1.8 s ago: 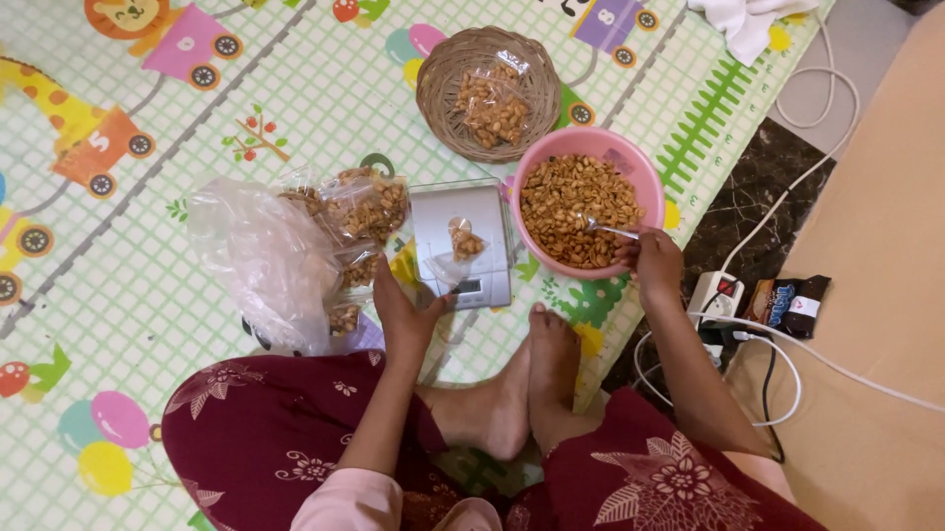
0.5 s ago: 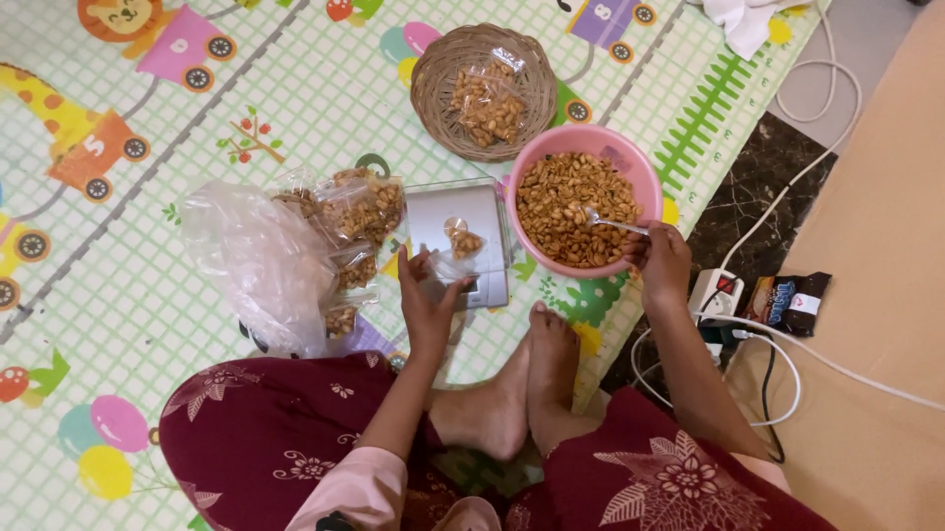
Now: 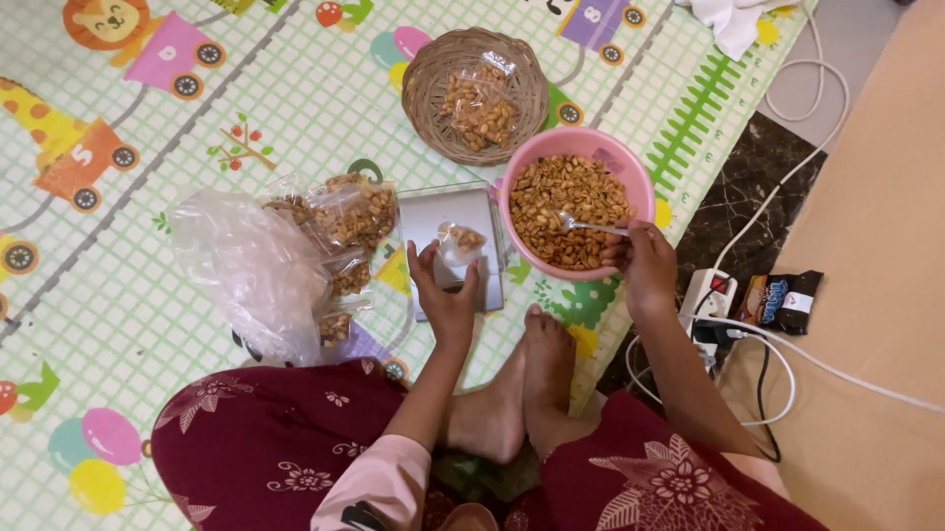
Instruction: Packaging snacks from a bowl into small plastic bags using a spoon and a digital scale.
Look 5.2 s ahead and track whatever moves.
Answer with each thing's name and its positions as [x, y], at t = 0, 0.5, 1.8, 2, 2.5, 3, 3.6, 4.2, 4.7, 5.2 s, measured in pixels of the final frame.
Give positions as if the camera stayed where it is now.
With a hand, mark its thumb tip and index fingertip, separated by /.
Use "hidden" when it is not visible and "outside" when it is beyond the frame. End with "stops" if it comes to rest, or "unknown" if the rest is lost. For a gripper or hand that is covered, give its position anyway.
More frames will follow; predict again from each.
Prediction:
metal spoon: [588, 226] [525, 241] [597, 229] [598, 230] [604, 218] [576, 225] [557, 224] [564, 220] [554, 222] [547, 218]
left hand: [478, 264]/[406, 243] [494, 266]/[436, 232] [444, 292]/[382, 245] [432, 285]/[371, 244] [430, 283]/[366, 243] [433, 285]/[370, 242] [435, 286]/[373, 243] [437, 286]/[375, 242] stops
right hand: [635, 228]/[619, 226] [583, 234]/[565, 236] [629, 242]/[620, 230] [628, 241]/[620, 230] [639, 236]/[631, 222] [598, 231]/[591, 228] [586, 226]/[575, 223] [600, 227]/[588, 220] [580, 226]/[568, 220] [579, 225]/[567, 219]

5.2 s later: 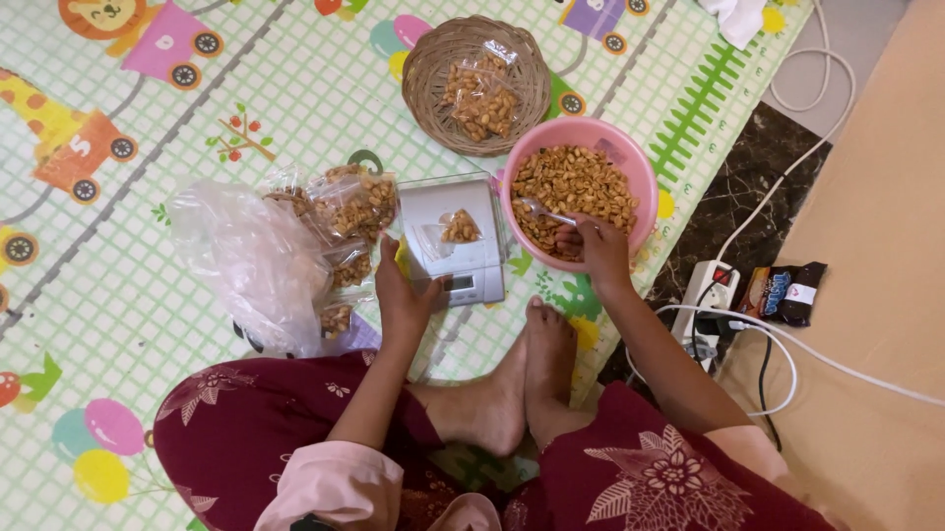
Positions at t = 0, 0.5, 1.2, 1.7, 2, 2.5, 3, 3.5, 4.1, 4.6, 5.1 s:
metal spoon: [551, 214] [553, 220] [557, 224] [559, 223] [525, 222] [508, 220] [537, 201] [614, 208] [623, 231] [599, 233] [580, 211]
small clear bag of snacks: [452, 230] [452, 230] [452, 230] [453, 231] [453, 238] [470, 226] [458, 221] [451, 233] stops
left hand: [445, 283]/[385, 238] [443, 275]/[380, 229] [446, 265]/[381, 214] [451, 258]/[382, 210] [473, 255]/[404, 204] [495, 243]/[431, 193] [480, 233]/[426, 182] [451, 265]/[394, 223] [393, 256]/[348, 236] [425, 262]/[414, 266] [439, 261]/[437, 262]
right hand: [583, 221]/[571, 214] [592, 224]/[580, 220] [598, 226]/[587, 225] [602, 225]/[593, 227] [581, 222]/[566, 220] [551, 230]/[533, 221] [583, 221]/[566, 209] [646, 222]/[635, 219] [669, 226]/[651, 244] [597, 256]/[597, 256] [566, 288]/[565, 297]

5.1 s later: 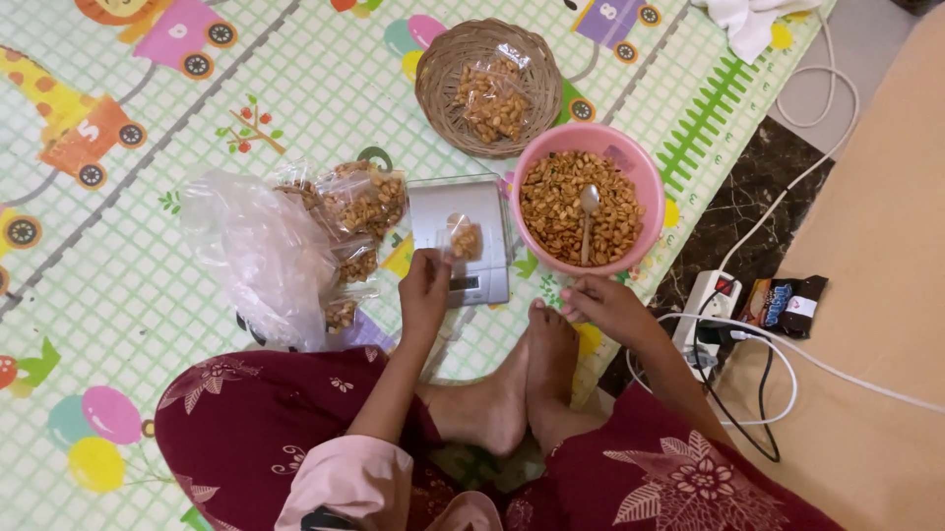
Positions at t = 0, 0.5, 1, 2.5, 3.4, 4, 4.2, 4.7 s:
small clear bag of snacks: [461, 240] [506, 309] [510, 313] stops
left hand: [445, 262]/[442, 263] [514, 315]/[496, 279] [512, 316]/[506, 301] [513, 309]/[514, 300] [509, 293]/[510, 291] [514, 301]/[514, 298] stops
right hand: [571, 292]/[569, 301] [510, 329]/[510, 312] [517, 316]/[511, 305] [522, 315]/[519, 299] [535, 302]/[553, 289] [533, 309]/[552, 274] stops

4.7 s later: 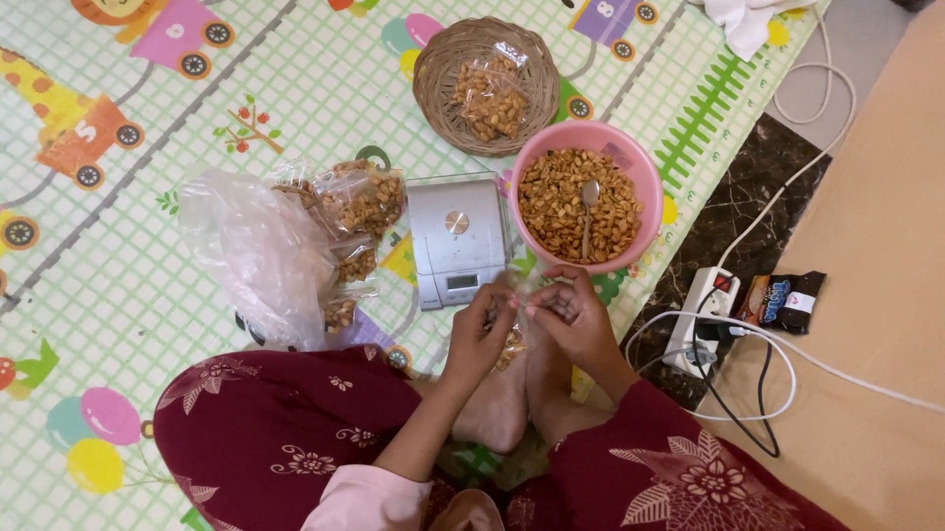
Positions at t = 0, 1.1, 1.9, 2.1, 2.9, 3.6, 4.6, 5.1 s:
small clear bag of snacks: [511, 320] [520, 312] [516, 311] [514, 319] [511, 300] stops
left hand: [514, 304]/[514, 301] [524, 311]/[525, 309] [519, 311]/[521, 310] [508, 302]/[512, 300] [516, 311]/[506, 300] [517, 315]/[502, 297] [528, 331]/[512, 295] [531, 323]/[518, 297]
right hand: [529, 312]/[547, 274] [531, 317]/[548, 271] [519, 317]/[533, 292] [531, 305]/[545, 308] [517, 319]/[520, 305] [510, 322]/[517, 291] [526, 304]/[534, 275] [527, 306]/[530, 282]

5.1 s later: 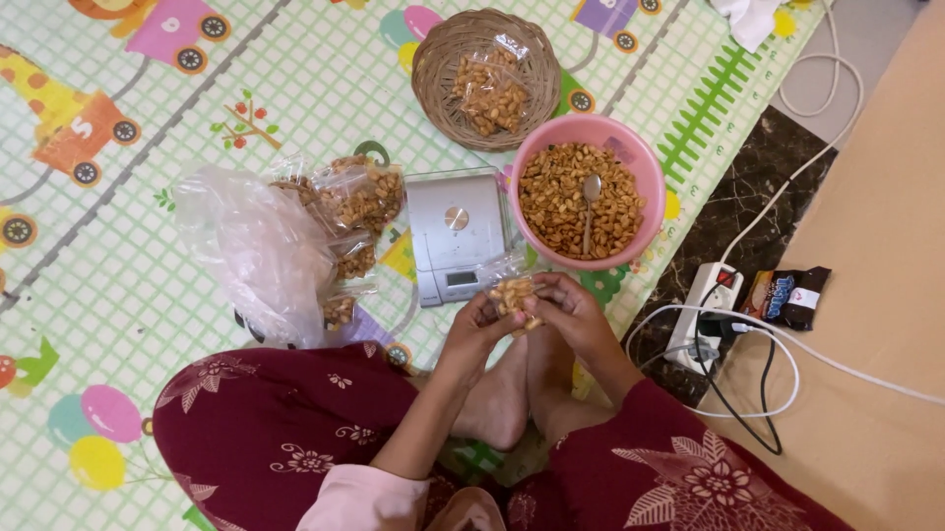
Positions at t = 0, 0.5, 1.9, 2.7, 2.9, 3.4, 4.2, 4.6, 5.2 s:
small clear bag of snacks: [511, 292] [515, 287] [518, 298] [519, 305] [517, 307] [514, 311] [511, 298] [506, 285] [507, 285]
left hand: [530, 319]/[516, 292] [529, 318]/[513, 296] [518, 309]/[514, 309] [515, 308]/[509, 301] [513, 308]/[509, 299] [514, 310]/[509, 295] [515, 307]/[506, 291] [521, 318]/[497, 274] [523, 323]/[497, 275]
right hand: [526, 302]/[529, 277] [533, 317]/[526, 281] [523, 311]/[521, 301] [528, 307]/[531, 313] [521, 303]/[519, 299] [522, 306]/[517, 297] [516, 312]/[521, 292] [528, 303]/[524, 291] [523, 315]/[519, 298]

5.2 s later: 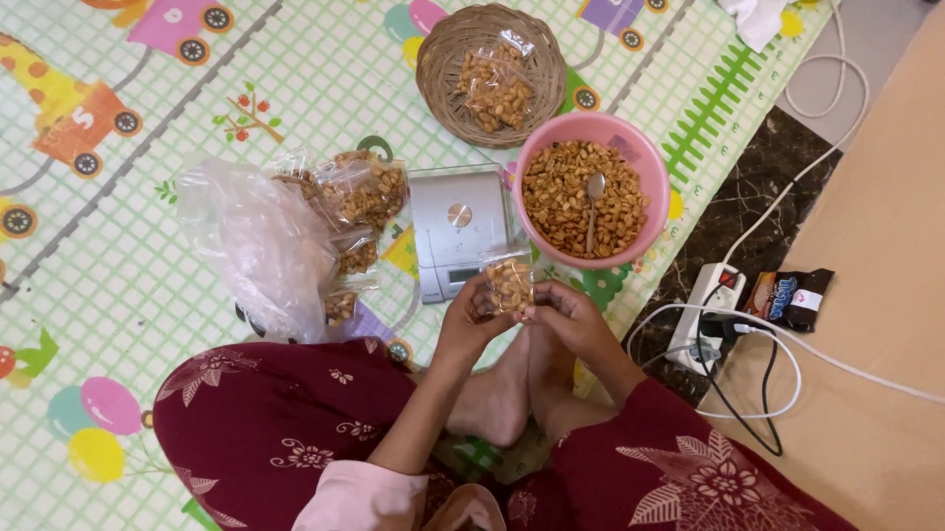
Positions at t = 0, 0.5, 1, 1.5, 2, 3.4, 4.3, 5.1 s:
metal spoon: [594, 207] [594, 207] [594, 207] [594, 207] [594, 207] [594, 207] [587, 205] [610, 226]
small clear bag of snacks: [509, 282] [516, 283] [507, 287] [518, 294] [524, 300] [479, 71] stops
small empty clear plastic bag: hidden hidden hidden hidden hidden hidden [352, 176] [461, 251]
left hand: [526, 320]/[500, 271] [530, 323]/[506, 277] [523, 307]/[502, 287] [527, 313]/[513, 294] [522, 307]/[515, 294] [372, 228]/[357, 198] [342, 192]/[349, 175] [455, 261]/[454, 257]
right hand: [526, 313]/[521, 296] [535, 308]/[530, 289] [524, 306]/[525, 288] [530, 301]/[532, 287] [529, 303]/[534, 302] [566, 277]/[576, 258] [578, 277]/[586, 254] [631, 243]/[635, 241]

